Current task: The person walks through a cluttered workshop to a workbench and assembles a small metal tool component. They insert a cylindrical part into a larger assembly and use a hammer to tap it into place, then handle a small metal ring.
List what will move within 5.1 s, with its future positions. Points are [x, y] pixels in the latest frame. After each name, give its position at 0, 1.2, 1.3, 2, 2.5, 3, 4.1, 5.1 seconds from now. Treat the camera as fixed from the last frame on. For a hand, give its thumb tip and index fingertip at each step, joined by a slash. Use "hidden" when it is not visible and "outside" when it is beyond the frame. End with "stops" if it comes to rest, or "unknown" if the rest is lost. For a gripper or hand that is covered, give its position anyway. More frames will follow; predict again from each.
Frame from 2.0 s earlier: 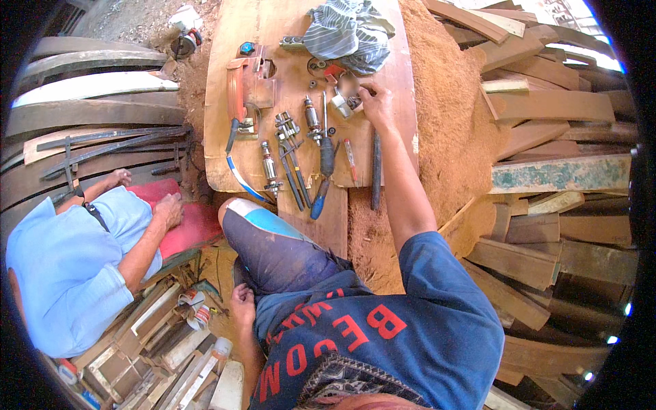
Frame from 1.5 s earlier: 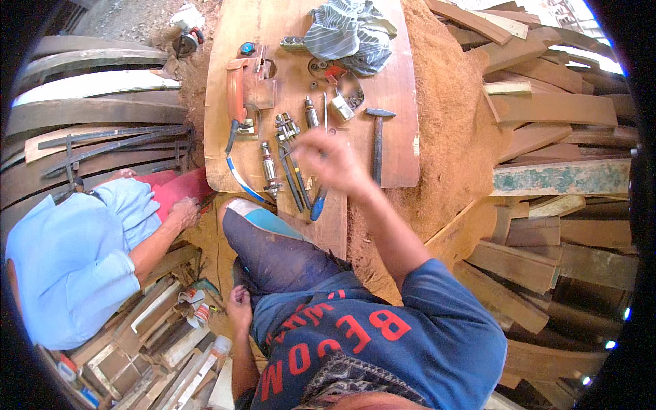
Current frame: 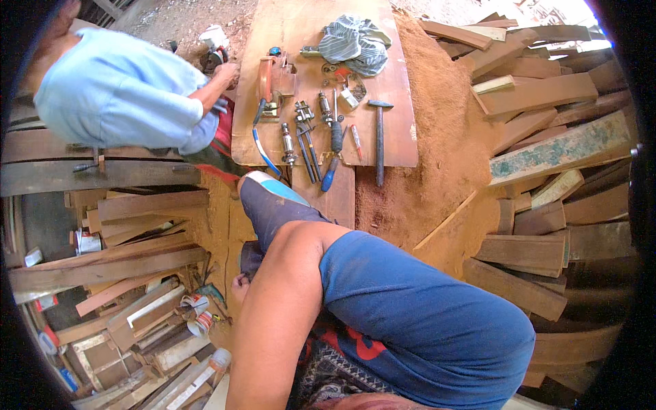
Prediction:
left hand: [246, 278]/[243, 275] [245, 277]/[244, 274] [245, 277]/[243, 274] [243, 280]/[242, 279] [248, 291]/[254, 290] [257, 295]/[260, 294] [250, 276]/[247, 275] [254, 249]/[243, 235]
right hand: outside outside outside outside [375, 86]/[373, 82] [366, 88]/[369, 87] [377, 71]/[376, 73] [268, 240]/[265, 233]

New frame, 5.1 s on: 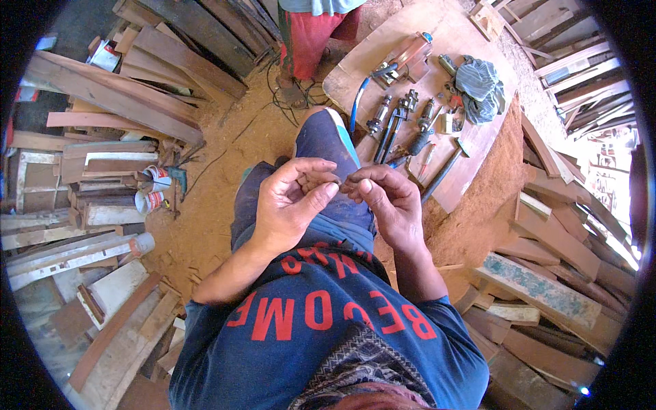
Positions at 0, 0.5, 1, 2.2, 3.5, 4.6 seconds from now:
left hand: [332, 189]/[331, 167] [336, 192]/[337, 173] stops

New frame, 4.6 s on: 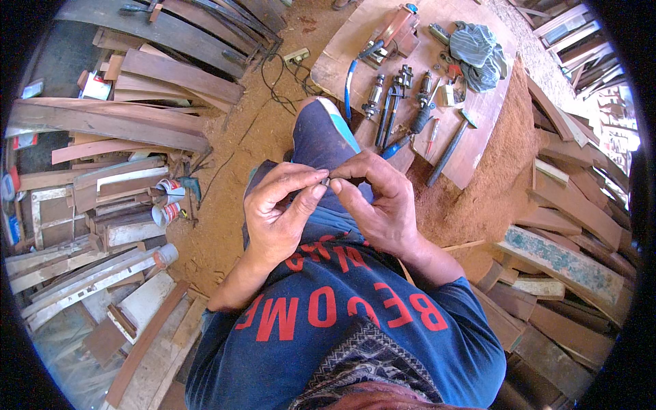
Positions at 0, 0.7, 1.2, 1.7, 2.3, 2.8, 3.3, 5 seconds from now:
left hand: [322, 188]/[321, 175] [322, 193]/[324, 182] [322, 194]/[323, 180] [324, 193]/[326, 182] [325, 188]/[325, 174] [325, 178]/[320, 172] [329, 174]/[324, 175] unknown
right hand: [336, 185]/[336, 178] [340, 190]/[339, 183] [339, 189]/[339, 184] [341, 189]/[340, 183] [341, 180]/[342, 175] [341, 187]/[341, 178] [439, 109]/[440, 107] outside

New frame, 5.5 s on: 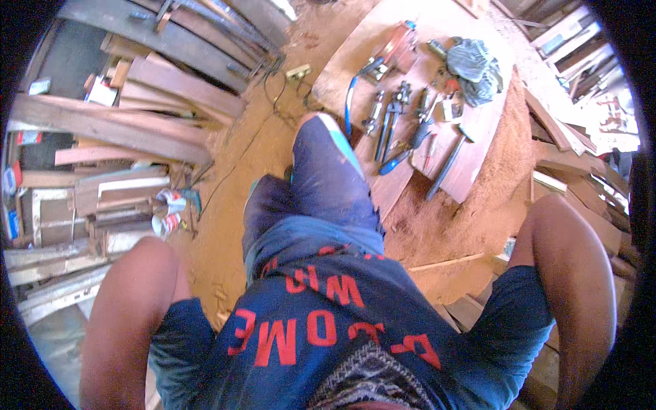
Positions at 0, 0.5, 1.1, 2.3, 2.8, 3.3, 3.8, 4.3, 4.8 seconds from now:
cylindrical motor armature with dark core: [425, 102] [425, 102] [426, 99] [375, 177] [376, 173] [365, 167] [422, 100] stops
right hand: outside [611, 181]/[623, 170] [422, 104]/[434, 110] [375, 199]/[367, 174] [364, 196]/[380, 165] [365, 184]/[372, 165] [415, 99]/[424, 108] [438, 113]/[438, 111] [432, 127]/[435, 122]

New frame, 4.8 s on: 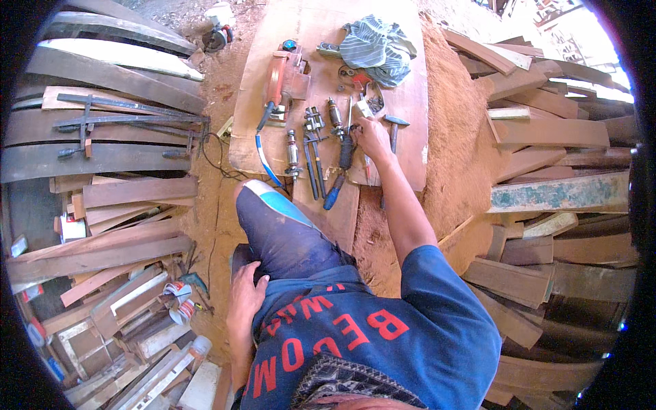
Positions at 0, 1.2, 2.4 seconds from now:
right hand: [357, 132]/[358, 124] [378, 102]/[376, 96] [377, 109]/[377, 109]

